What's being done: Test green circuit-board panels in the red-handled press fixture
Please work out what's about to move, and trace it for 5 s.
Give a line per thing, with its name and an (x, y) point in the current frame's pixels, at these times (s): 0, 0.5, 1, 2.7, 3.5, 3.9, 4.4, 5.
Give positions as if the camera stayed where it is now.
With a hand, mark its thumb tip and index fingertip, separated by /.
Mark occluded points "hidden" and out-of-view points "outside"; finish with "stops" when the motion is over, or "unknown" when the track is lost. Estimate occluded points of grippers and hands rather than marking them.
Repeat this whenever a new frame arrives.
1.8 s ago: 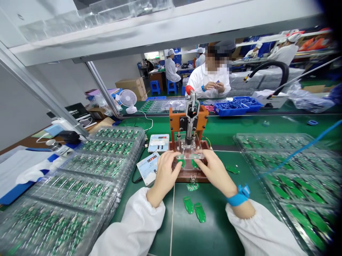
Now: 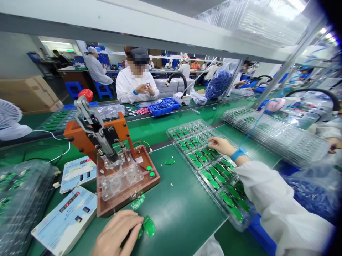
red press lever handle: (86, 95) (86, 95) (86, 95) (85, 94) (92, 157) (97, 161) stops
green circuit board: (139, 231) (139, 231) (137, 231) (110, 189) stops
green circuit board: (149, 226) (149, 226) (148, 230) (122, 184) stops
left hand: (138, 229)/(142, 223) (127, 231)/(130, 228) (135, 242)/(134, 231) (149, 216)/(152, 205) (151, 214)/(153, 207) (134, 229)/(135, 222) (82, 219)/(86, 179) (85, 219)/(88, 178)
right hand: (205, 142)/(208, 143) (162, 226)/(156, 221) (152, 242)/(144, 234) (80, 76)/(83, 92) (104, 177)/(72, 177) (104, 182)/(79, 173) (104, 181)/(74, 173) (103, 183)/(75, 173)

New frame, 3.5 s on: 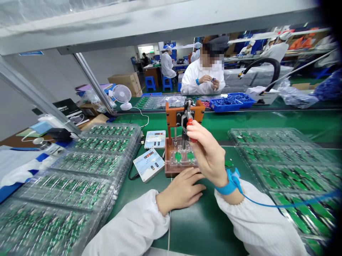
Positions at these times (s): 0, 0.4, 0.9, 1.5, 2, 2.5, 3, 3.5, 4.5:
left hand: (204, 194)/(206, 189) (197, 193)/(196, 190) (155, 167)/(158, 144) (156, 168)/(159, 144) (152, 169)/(155, 144) (151, 170)/(156, 145) (157, 190)/(160, 162) (120, 144)/(121, 147) (117, 139)/(111, 142)

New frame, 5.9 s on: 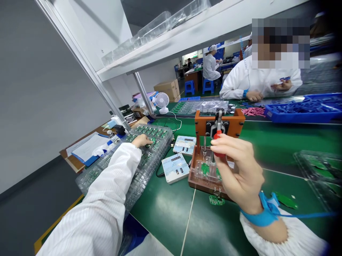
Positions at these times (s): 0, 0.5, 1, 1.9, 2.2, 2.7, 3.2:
left hand: (152, 143)/(148, 144) (152, 143)/(149, 142) (154, 143)/(152, 141) (148, 138)/(144, 139) (148, 139)/(144, 140) (148, 140)/(145, 138) (147, 140)/(147, 136)

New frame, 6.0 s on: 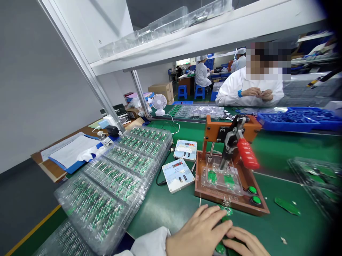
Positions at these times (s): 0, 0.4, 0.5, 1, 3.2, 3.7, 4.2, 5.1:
red press lever handle: (247, 153) (247, 153) (247, 153) (247, 159) (239, 94) stops
green circuit board: (229, 179) (229, 179) (229, 179) (229, 179) outside outside hidden hidden
left hand: outside/(234, 224) outside/(234, 228) outside/(235, 230) (226, 244)/(231, 242) unknown

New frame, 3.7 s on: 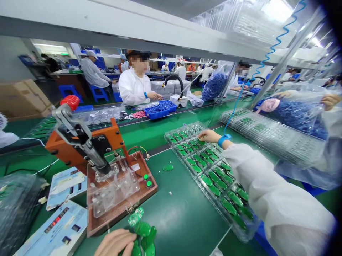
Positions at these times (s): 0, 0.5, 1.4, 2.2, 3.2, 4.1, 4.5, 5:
red press lever handle: (69, 102) (69, 102) (69, 102) (69, 102) (69, 102) (70, 105) hidden (45, 191)
green circuit board: hidden hidden outside outside (106, 203) (102, 203) stops
green circuit board: (143, 228) (143, 228) (143, 238) (131, 253) (117, 200) (96, 215) stops
right hand: (197, 136)/(198, 136) (192, 130)/(193, 129) (151, 232)/(137, 244) (143, 247)/(128, 247) (128, 196)/(122, 187) (65, 81)/(69, 96) unknown

